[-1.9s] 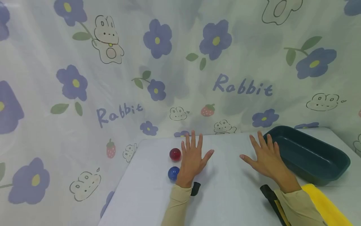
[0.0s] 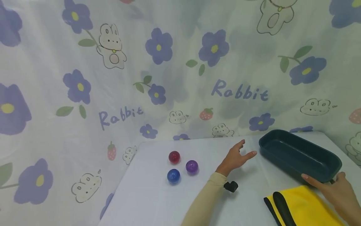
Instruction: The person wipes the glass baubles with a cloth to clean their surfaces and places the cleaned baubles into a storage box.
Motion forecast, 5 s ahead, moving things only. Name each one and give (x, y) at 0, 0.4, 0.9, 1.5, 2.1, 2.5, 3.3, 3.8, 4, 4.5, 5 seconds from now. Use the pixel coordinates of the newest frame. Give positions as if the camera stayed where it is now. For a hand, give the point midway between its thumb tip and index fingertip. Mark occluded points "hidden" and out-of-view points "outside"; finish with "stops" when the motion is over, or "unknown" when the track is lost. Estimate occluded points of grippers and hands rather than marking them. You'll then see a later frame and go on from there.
dark teal storage box: (300, 156) (300, 156) (294, 157) (287, 157) (282, 156) (276, 156) (260, 156) (250, 157) (246, 157) (239, 159) (235, 160)
left hand: (245, 147) (246, 148) (251, 150) (252, 150) (248, 152) (243, 152) (230, 155) (220, 158) (217, 160) (213, 164) (210, 166)
right hand: (322, 177) (320, 175) (319, 173) (311, 168) (305, 166) (299, 164) (282, 161) (270, 161) (267, 162) (259, 163) (254, 165)

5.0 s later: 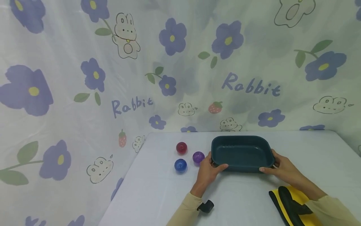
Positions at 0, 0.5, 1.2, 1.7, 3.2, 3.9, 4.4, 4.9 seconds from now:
blue glass ball: (180, 166) (180, 166) (180, 166) hidden (181, 165) (188, 160) (204, 150) (216, 149)
left hand: (217, 159) (214, 161) (213, 162) (191, 157) (176, 166) (183, 161) (199, 151) (212, 150)

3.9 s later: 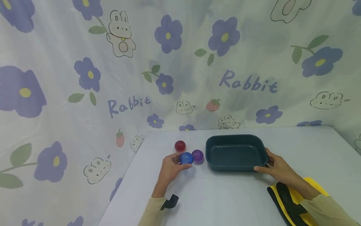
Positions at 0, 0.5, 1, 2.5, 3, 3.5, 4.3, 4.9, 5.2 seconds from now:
blue glass ball: (187, 159) (202, 149) (214, 147) (219, 151) (219, 151) (220, 150) (230, 146) (226, 145) (225, 143)
yellow cloth with black trim: (298, 203) (298, 203) (298, 203) hidden hidden hidden (257, 145) (236, 141) (236, 142)
left hand: (182, 160) (197, 150) (210, 149) (215, 151) (216, 152) (216, 152) (226, 148) (223, 145) (222, 143)

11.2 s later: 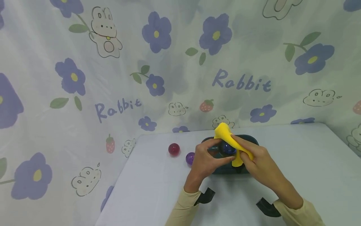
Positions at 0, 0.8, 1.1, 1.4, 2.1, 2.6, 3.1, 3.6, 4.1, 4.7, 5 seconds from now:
blue glass ball: (227, 148) (224, 146) (222, 144) (221, 143) (224, 146) (227, 148) (226, 146) (222, 143) (221, 143) (223, 146) (226, 148)
left hand: (225, 149) (221, 146) (220, 144) (218, 141) (222, 146) (225, 148) (224, 146) (220, 141) (220, 143) (223, 147) (226, 149)

